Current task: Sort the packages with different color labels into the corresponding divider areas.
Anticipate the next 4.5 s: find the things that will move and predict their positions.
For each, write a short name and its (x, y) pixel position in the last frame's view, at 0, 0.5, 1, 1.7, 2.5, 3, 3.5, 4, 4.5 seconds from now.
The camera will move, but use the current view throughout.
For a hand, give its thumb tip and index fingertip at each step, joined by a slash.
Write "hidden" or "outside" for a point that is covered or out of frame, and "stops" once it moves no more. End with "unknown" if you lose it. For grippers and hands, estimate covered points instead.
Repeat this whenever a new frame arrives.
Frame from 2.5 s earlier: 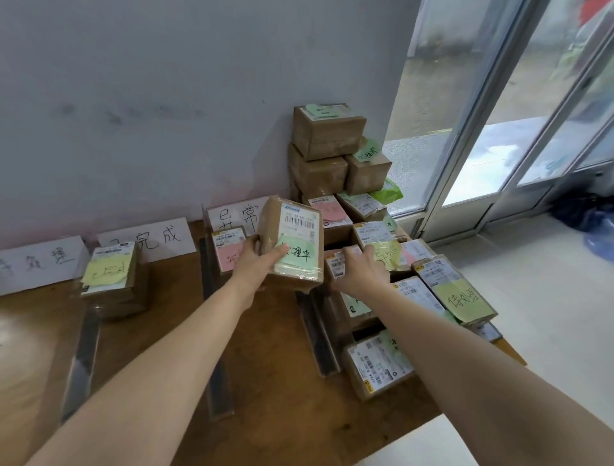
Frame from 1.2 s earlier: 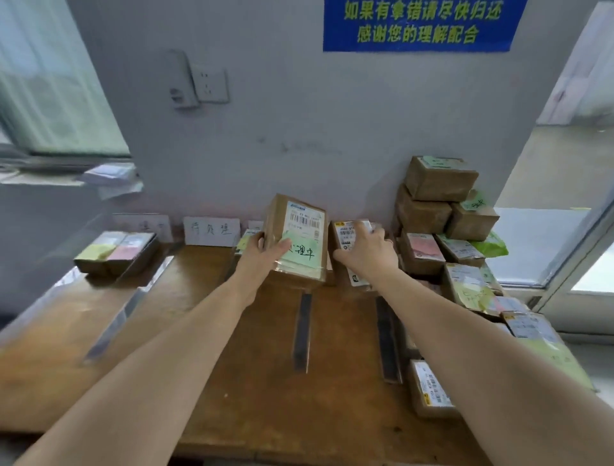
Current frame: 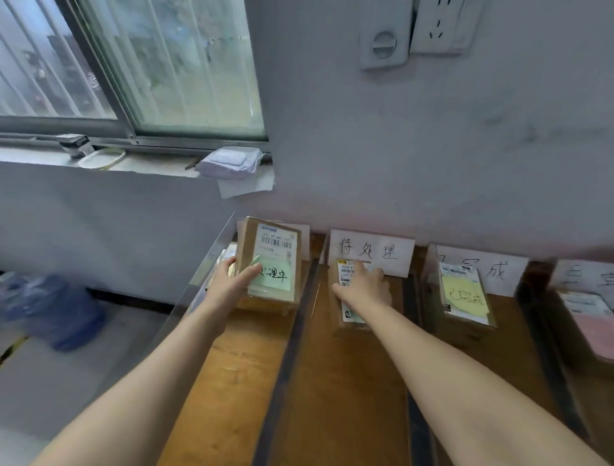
large cardboard box with green 处理中 note: (270, 264) (272, 259) (253, 257) (209, 335) (201, 334) stops
small box with green 待处理 note: (351, 293) (335, 291) stops
left hand: (262, 265)/(241, 257) (263, 257)/(254, 251) (238, 253)/(244, 255) (178, 315)/(183, 309) (175, 307)/(179, 297) (369, 352)/(370, 332) outside outside outside
right hand: (332, 283)/(355, 260) (327, 280)/(344, 262) (288, 233)/(302, 229) (218, 315)/(252, 307) (241, 299)/(249, 288) (439, 370)/(443, 338) outside outside outside

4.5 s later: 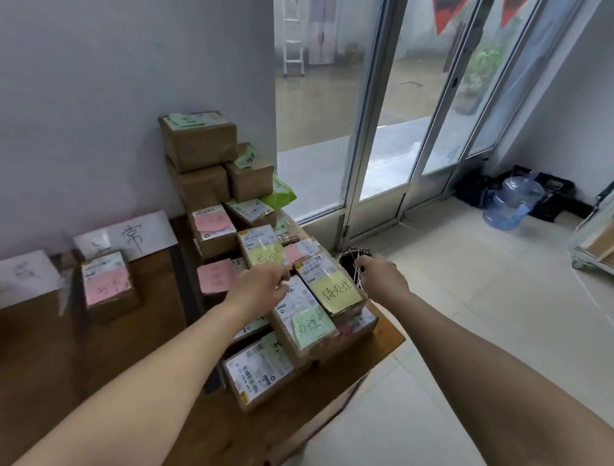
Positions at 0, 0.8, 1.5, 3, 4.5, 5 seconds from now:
small box with green 处理中 note: (302, 317) (303, 318) (307, 324) outside outside outside
small box with yellow 待处理 note: (329, 285) (323, 284) (336, 266) outside outside outside
left hand: (289, 281)/(288, 276) (298, 309)/(296, 297) (308, 296)/(293, 284) outside outside outside
right hand: (366, 272)/(357, 262) (315, 285)/(316, 268) (326, 281)/(331, 240) outside outside outside

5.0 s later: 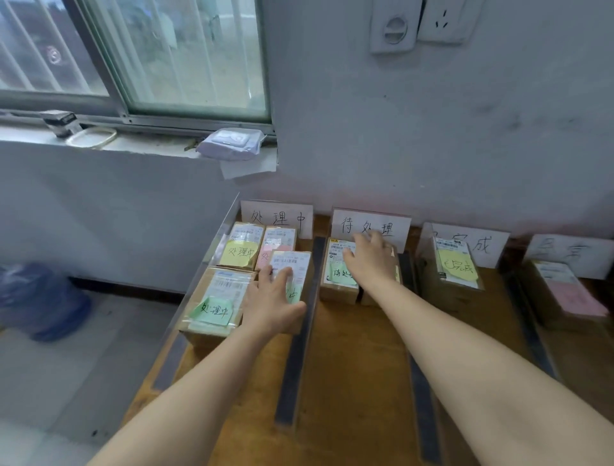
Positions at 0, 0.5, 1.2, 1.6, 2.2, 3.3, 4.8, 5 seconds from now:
small box with green 处理中 note: (288, 282) (277, 310) stops
left hand: (303, 302)/(291, 268) (295, 331)/(280, 302) (291, 336)/(289, 302) (329, 291)/(332, 274) outside outside outside outside
right hand: (348, 247)/(354, 232) (347, 278)/(356, 262) (348, 301)/(353, 284) (385, 289)/(384, 272) outside outside outside outside

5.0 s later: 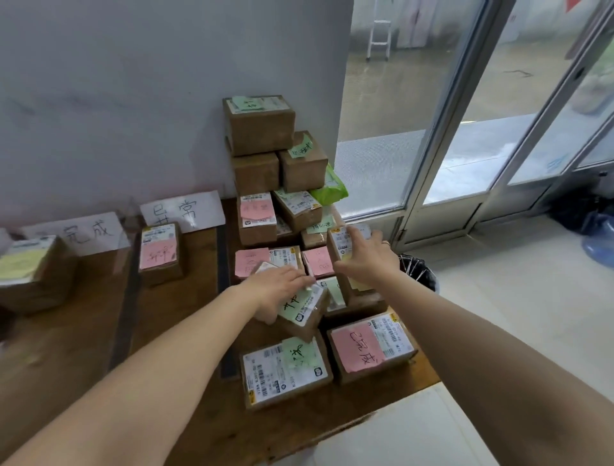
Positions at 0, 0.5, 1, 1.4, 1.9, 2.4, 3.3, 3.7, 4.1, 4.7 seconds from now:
small box with yellow 异常 note: (353, 261) (360, 281) (361, 291) (352, 283) (205, 250) (182, 242) (205, 244) (192, 243) stops
small box with green 异常 note: (293, 300) (303, 326) (297, 317) (291, 302) (95, 265) (42, 249) (81, 228) (92, 206) (132, 210) (152, 313)
left hand: (275, 312)/(315, 272) (281, 334)/(330, 314) (311, 316)/(292, 306) (313, 314)/(276, 283) (124, 285)/(73, 259) (64, 265)/(32, 241) (98, 243)/(42, 212) (109, 226)/(59, 196) (137, 231)/(104, 197) (111, 294)/(121, 284)
right hand: (333, 264)/(348, 227) (341, 284)/(348, 247) (345, 297)/(346, 254) (334, 290)/(339, 248) (178, 260)/(191, 208) (148, 247)/(170, 209) (181, 236)/(193, 218) (161, 207)/(168, 201) (136, 210)/(162, 192) (159, 299)/(175, 286)

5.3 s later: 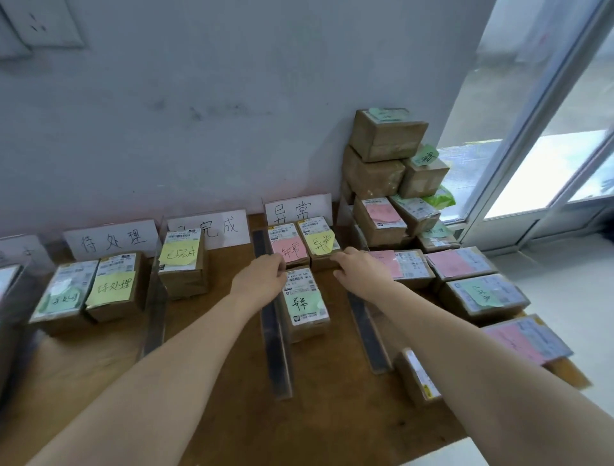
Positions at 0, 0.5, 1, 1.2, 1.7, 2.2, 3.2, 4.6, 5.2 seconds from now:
small box with scribbled green note: (420, 375) (420, 375) (420, 375) (423, 362) (451, 365) (527, 382) (501, 374) (226, 264) (228, 246)
small box with pink 已完成 note: (528, 343) (528, 343) (528, 343) (528, 349) (539, 361) (561, 338) (482, 352) (136, 296) (139, 233)
left hand: (286, 271)/(285, 268) (404, 271)/(398, 272) (498, 354)/(478, 317) (494, 385)/(467, 322) (479, 391)/(492, 340) (520, 329)/(517, 311) (465, 343)/(423, 320) (121, 292)/(97, 286) (128, 235)/(112, 236)
right hand: (334, 268)/(329, 254) (433, 272)/(426, 253) (537, 328)/(512, 306) (545, 361)/(513, 314) (564, 382)/(523, 328) (587, 354)/(553, 295) (481, 402)/(475, 338) (214, 277)/(232, 244) (212, 254)/(228, 232)

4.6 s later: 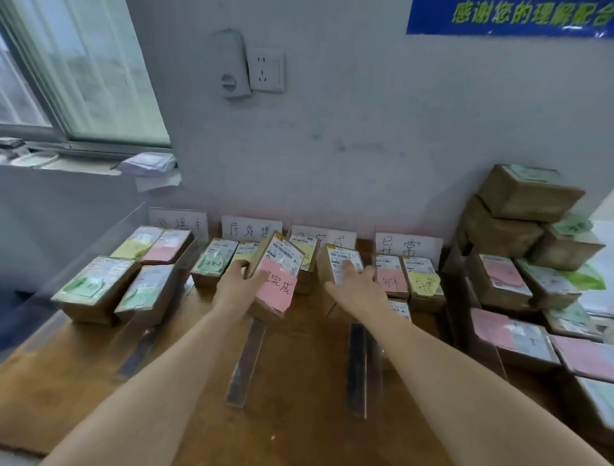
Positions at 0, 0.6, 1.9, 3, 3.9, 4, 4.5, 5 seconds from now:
small box with scribbled green note: (341, 274) (335, 260) (332, 268) stops
small box with pink 已完成 note: (275, 276) (279, 230) (289, 317) (278, 337) hidden hidden hidden hidden
small box with green 已完成 note: (597, 404) (597, 404) (597, 404) (597, 404) (597, 404) (597, 404) (613, 415) outside
left hand: (265, 269)/(249, 260) (271, 230)/(259, 227) (263, 279)/(267, 277) (339, 281)/(343, 277) outside outside (580, 358)/(569, 343) (610, 388)/(592, 364)
right hand: (328, 282)/(346, 259) (321, 263)/(337, 248) (299, 309)/(311, 299) (391, 306)/(395, 290) outside outside outside outside

